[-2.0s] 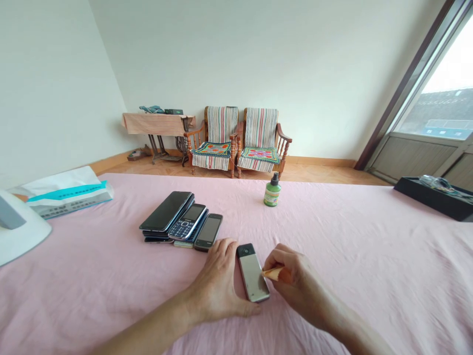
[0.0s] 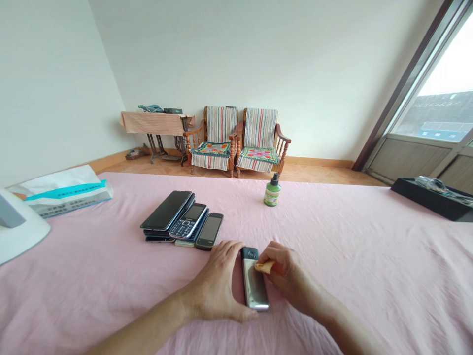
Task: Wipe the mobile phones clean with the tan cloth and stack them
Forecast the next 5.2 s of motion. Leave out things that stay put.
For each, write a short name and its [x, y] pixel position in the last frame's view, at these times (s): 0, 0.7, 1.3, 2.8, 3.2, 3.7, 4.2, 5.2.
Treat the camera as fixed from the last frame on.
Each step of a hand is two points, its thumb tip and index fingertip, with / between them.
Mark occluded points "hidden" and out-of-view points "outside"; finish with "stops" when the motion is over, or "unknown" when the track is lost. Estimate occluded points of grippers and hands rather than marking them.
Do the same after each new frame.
tan cloth: [265, 266] [258, 287] [261, 260] [260, 264] [259, 261] [260, 263] [258, 259] [256, 261]
right hand: [272, 271]/[262, 273] [266, 293]/[252, 297] [267, 266]/[256, 266] [267, 267]/[252, 269] [267, 265]/[253, 267] [265, 264]/[252, 267] [269, 263]/[254, 263] [263, 266]/[248, 266]

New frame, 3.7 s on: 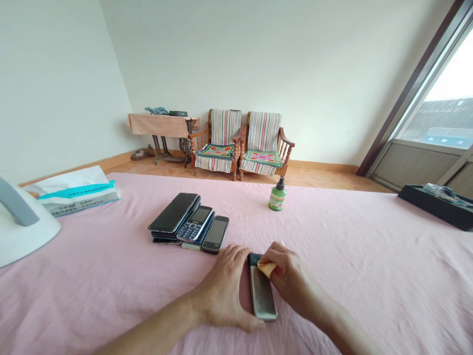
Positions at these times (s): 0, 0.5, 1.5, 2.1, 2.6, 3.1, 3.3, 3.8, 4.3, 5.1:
silver and black keypad phone: [262, 287] [261, 287] [262, 287] [255, 280] [260, 278] [260, 278] [260, 277] [262, 283] stops
tan cloth: [267, 268] [265, 264] [263, 266] [270, 278] [276, 281] [271, 267] [276, 288] [277, 282] [292, 269] [265, 276]
left hand: [262, 336]/[259, 262] [262, 332]/[259, 262] [262, 334]/[259, 261] [256, 324]/[251, 244] [261, 325]/[256, 243] [264, 324]/[256, 244] [262, 323]/[258, 243] [260, 332]/[260, 246] [260, 317]/[260, 244] [260, 327]/[252, 238]
right hand: [272, 269]/[259, 272] [276, 268]/[261, 268] [271, 271]/[255, 270] [280, 289]/[264, 284] [285, 293]/[269, 288] [271, 272]/[261, 273] [275, 296]/[265, 297] [277, 290]/[266, 288] [278, 262]/[282, 264] [276, 281]/[258, 285]

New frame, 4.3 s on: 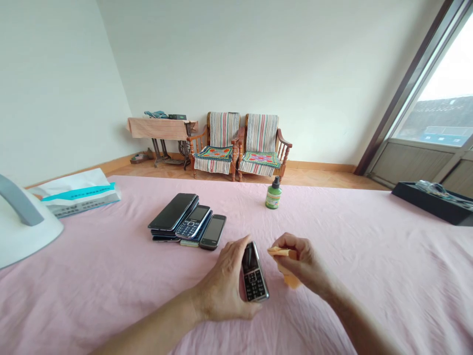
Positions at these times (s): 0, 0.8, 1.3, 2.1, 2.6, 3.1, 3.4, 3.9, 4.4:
silver and black keypad phone: [254, 272] [255, 276] [256, 274] [307, 244] [313, 245] stops
tan cloth: [285, 261] [260, 270] [271, 258] [305, 319] [304, 318] [297, 321] [264, 269] [271, 270] [272, 269]
left hand: [255, 308]/[254, 239] [254, 317]/[247, 234] [252, 313]/[251, 240] [311, 271]/[299, 222] [322, 271]/[303, 221] [232, 259]/[239, 236] [222, 250]/[216, 227] [221, 241]/[217, 228] [228, 236]/[219, 232]
right hand: [271, 255]/[275, 257] [270, 273]/[252, 277] [280, 264]/[266, 263] [313, 329]/[297, 319] [308, 323]/[294, 316] [298, 324]/[288, 322] [274, 277]/[257, 276] [280, 274]/[265, 272] [282, 275]/[266, 273]

